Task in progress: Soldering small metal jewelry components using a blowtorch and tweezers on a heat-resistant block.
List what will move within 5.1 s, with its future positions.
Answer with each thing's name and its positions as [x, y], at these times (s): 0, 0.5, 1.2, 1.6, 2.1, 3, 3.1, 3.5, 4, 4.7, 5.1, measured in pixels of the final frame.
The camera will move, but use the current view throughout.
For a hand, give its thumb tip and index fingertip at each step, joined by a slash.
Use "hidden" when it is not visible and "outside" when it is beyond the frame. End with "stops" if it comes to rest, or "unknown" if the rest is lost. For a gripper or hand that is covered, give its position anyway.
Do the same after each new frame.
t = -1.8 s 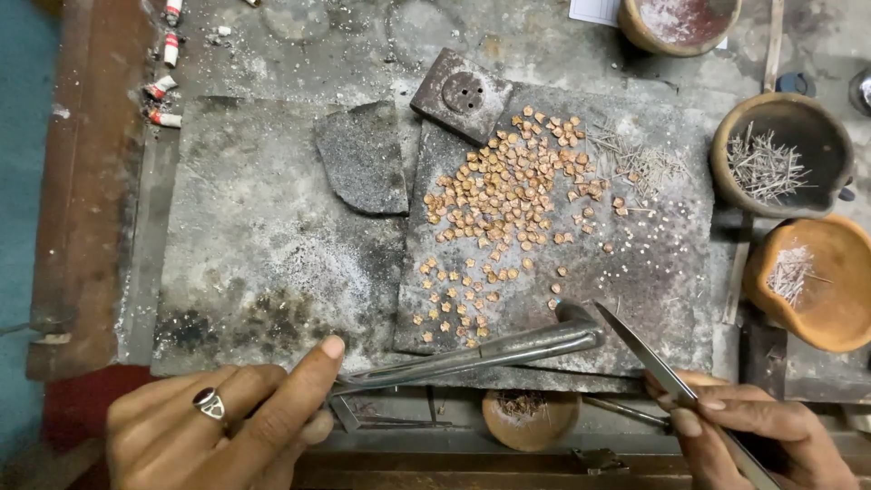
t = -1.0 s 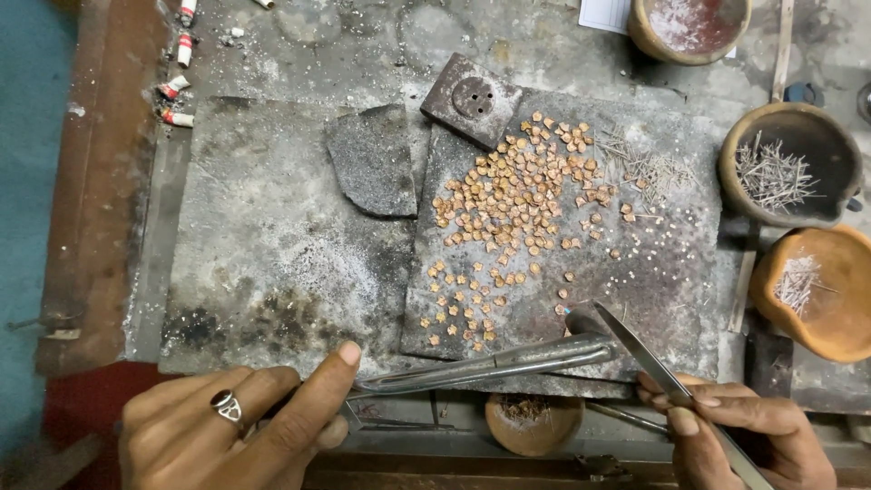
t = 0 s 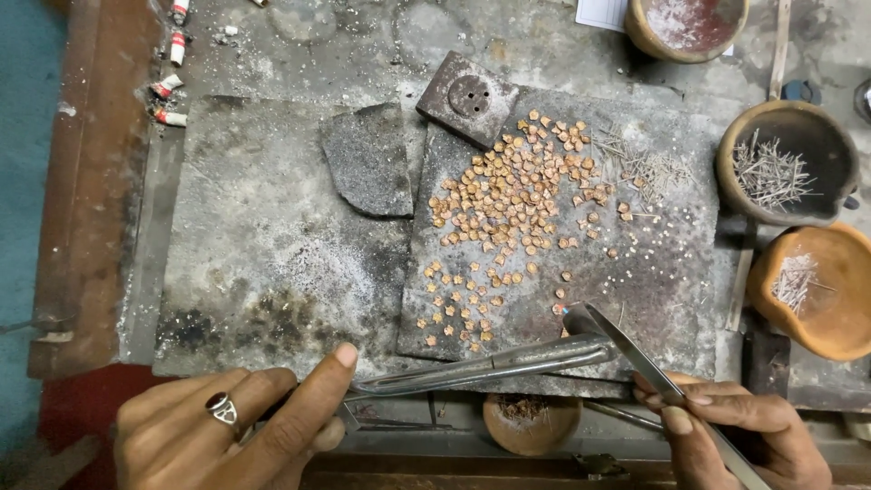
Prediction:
metal blowtorch: [467, 370] [466, 370] [465, 367] [441, 347] [412, 340] [491, 357] [499, 356] [513, 353] [515, 350] [514, 349] [491, 338]
long steel tweezers: [676, 397] [677, 398] [677, 398] [683, 400] [756, 462] [778, 291] [788, 312] [764, 384] [757, 379] [751, 373] [752, 389]
left hand: [343, 383]/[349, 355] [341, 387]/[349, 357] [341, 386]/[349, 353] [299, 369]/[309, 338] [272, 434]/[274, 329] [370, 383]/[379, 339] [375, 387]/[386, 340] [395, 379]/[399, 336] [399, 379]/[403, 334] [394, 374]/[400, 335] [354, 376]/[359, 330]
right hand: [672, 412]/[691, 411] [671, 410]/[691, 409] [670, 410]/[691, 408] [676, 409]/[695, 408] [750, 479]/[769, 466] [747, 286]/[765, 304] [761, 317]/[787, 329] [743, 370]/[764, 371] [738, 367]/[761, 368] [739, 366]/[757, 364] [740, 383]/[768, 385]

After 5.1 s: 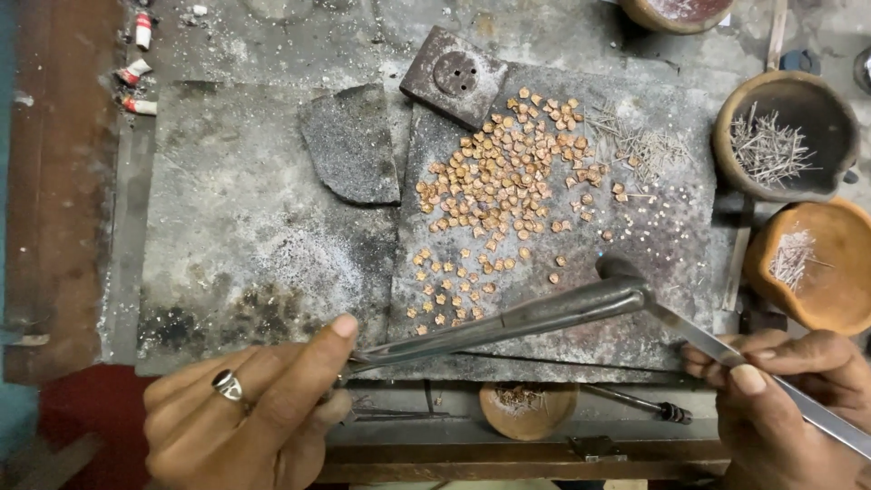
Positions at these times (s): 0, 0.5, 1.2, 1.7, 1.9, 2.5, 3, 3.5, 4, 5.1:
metal blowtorch: [483, 331] [439, 349] [471, 384] [470, 383] [469, 381] [469, 381] [470, 381] [468, 381] [422, 347] [445, 348]
long steel tweezers: [751, 372] [735, 370] [717, 384] [713, 384] [711, 384] [709, 385] [709, 385] [709, 384] [711, 383] [729, 398]
left hand: [341, 374]/[345, 327] [291, 385]/[298, 334] [327, 392]/[344, 357] [331, 392]/[343, 352] [326, 386]/[342, 351] [325, 384]/[346, 348] [333, 382]/[345, 355] [312, 381]/[338, 350] [256, 418]/[259, 327] [264, 379]/[302, 333]
right hand: [739, 366]/[767, 367] [726, 368]/[752, 369] [686, 389]/[709, 378] [681, 388]/[698, 375] [684, 388]/[699, 375] [687, 391]/[699, 378] [682, 390]/[696, 373] [684, 390]/[699, 375] [682, 384]/[699, 370] [709, 387]/[722, 382]

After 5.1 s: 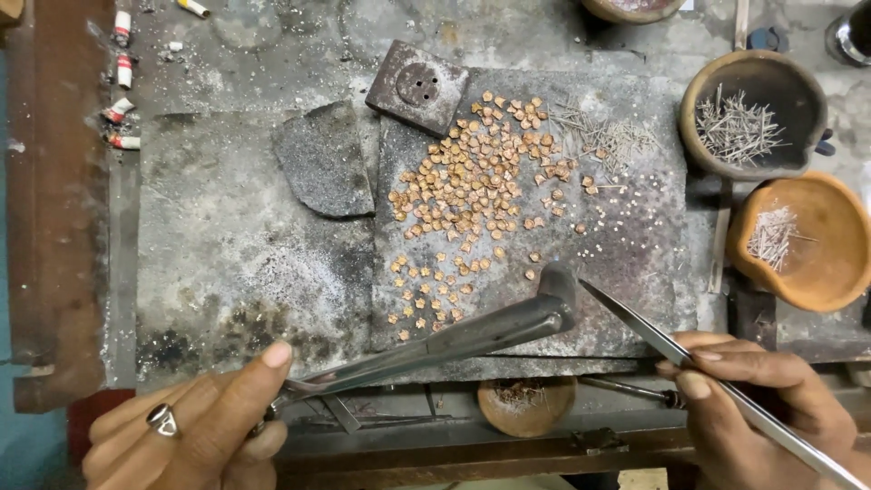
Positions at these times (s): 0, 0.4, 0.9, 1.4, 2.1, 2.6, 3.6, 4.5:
metal blowtorch: [422, 351] [419, 328] [403, 323] [418, 321] [420, 326] [472, 327] [496, 317] [491, 322]
long steel tweezers: [710, 381] [757, 366] [771, 198] [758, 201] [743, 183] [759, 345] [745, 337] [743, 336]
left hand: [248, 392]/[278, 346] [272, 396]/[279, 331] [256, 394]/[250, 337] [269, 387]/[269, 333] [263, 403]/[269, 337] [344, 362]/[352, 327] [381, 368]/[389, 317] [376, 374]/[383, 322]
right hand: [691, 372]/[703, 366] [743, 386]/[768, 352] [757, 189]/[779, 180] [744, 196]/[762, 187] [718, 187]/[732, 169] [741, 344]/[763, 333] [729, 332]/[750, 324] [725, 325]/[745, 321]

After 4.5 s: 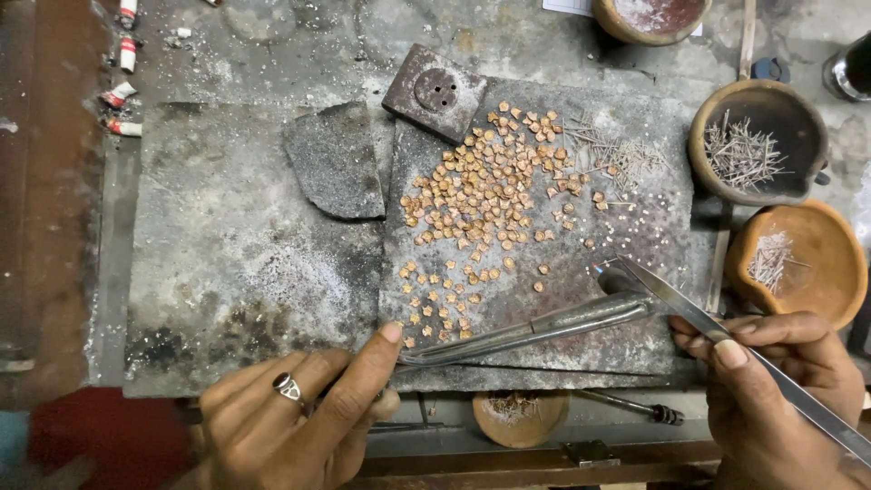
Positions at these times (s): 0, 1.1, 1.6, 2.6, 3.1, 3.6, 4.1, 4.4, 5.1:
metal blowtorch: [510, 336] [431, 411] [446, 402] [458, 403] [460, 401] [461, 399] [463, 400] [425, 377] [320, 305]
long steel tweezers: [743, 357] [680, 413] [673, 417] [662, 417] [660, 417] [661, 417] [662, 416] [661, 414] [680, 444]
tiny copper flower piece: [546, 323] [546, 323] [546, 323] [546, 323] [546, 323] [546, 323] [546, 323] [546, 323] [529, 388]
left hand: [390, 385]/[399, 332] [282, 438]/[287, 402] [315, 425]/[315, 392] [320, 418]/[322, 389] [329, 412]/[325, 387] [330, 413]/[327, 387] [332, 407]/[329, 385] [247, 413]/[261, 361] [84, 443]/[74, 353]
right hand: [726, 346]/[745, 342] [675, 415]/[698, 414] [664, 416]/[685, 419] [655, 425]/[681, 436] [651, 424]/[679, 435] [654, 423]/[678, 433] [653, 422]/[679, 431] [653, 423]/[678, 430] [670, 467]/[682, 443]

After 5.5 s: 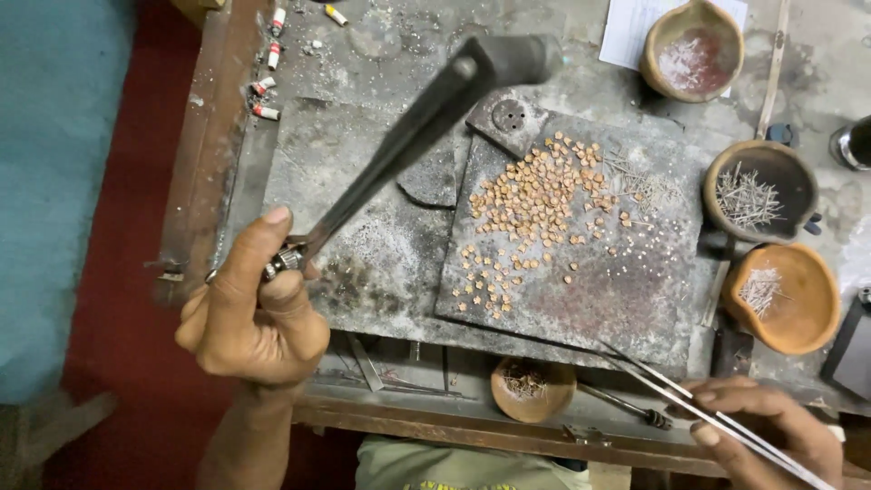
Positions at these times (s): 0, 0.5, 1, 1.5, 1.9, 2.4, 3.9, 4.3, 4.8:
metal blowtorch: [392, 157] [416, 201] [429, 225] [415, 231] [409, 222] [406, 227] [424, 227] [418, 235] [408, 246]
long steel tweezers: [721, 422] [688, 219] [712, 292] [712, 320] [654, 264] [682, 242] [672, 322] [697, 381] [690, 421]
left hand: [280, 282]/[275, 225] [293, 302]/[274, 254] [307, 299]/[287, 255] [292, 302]/[276, 256] [292, 297]/[279, 252] [289, 301]/[279, 257] [309, 300]/[294, 252] [304, 304]/[292, 257] [317, 303]/[301, 259]
right hand: [693, 431]/[702, 405] [652, 221]/[655, 199] [686, 307]/[669, 275] [682, 333]/[662, 309] [613, 274]/[606, 247] [641, 244]/[647, 217] [633, 330]/[630, 299] [679, 392]/[671, 354] [688, 439]/[695, 407]

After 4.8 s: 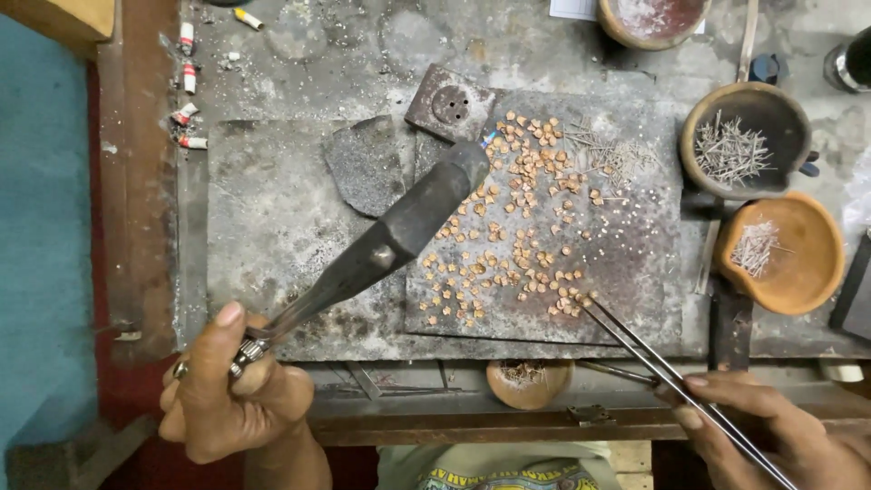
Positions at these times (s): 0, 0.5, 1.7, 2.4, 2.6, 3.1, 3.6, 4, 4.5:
metal blowtorch: [347, 275] [367, 272] [385, 276] [383, 281] [374, 285] [380, 280] [378, 278] [385, 283] [388, 284]
long steel tweezers: [691, 396] [656, 387] [638, 405] [675, 405] [670, 413] [657, 412] [718, 388] [727, 384] [732, 392]
left hand: [246, 368]/[231, 313] [247, 370]/[234, 311] [256, 374]/[237, 317] [264, 372]/[249, 316] [257, 375]/[242, 317] [256, 368]/[250, 313] [270, 365]/[251, 312] [267, 363]/[253, 314] [258, 363]/[254, 313]
right hand: [690, 415]/[695, 381] [652, 405]/[665, 379] [627, 421]/[636, 401] [675, 427]/[693, 411] [681, 435]/[704, 394] [649, 434]/[652, 423] [715, 386]/[719, 373] [722, 381]/[726, 368] [735, 407]/[743, 372]

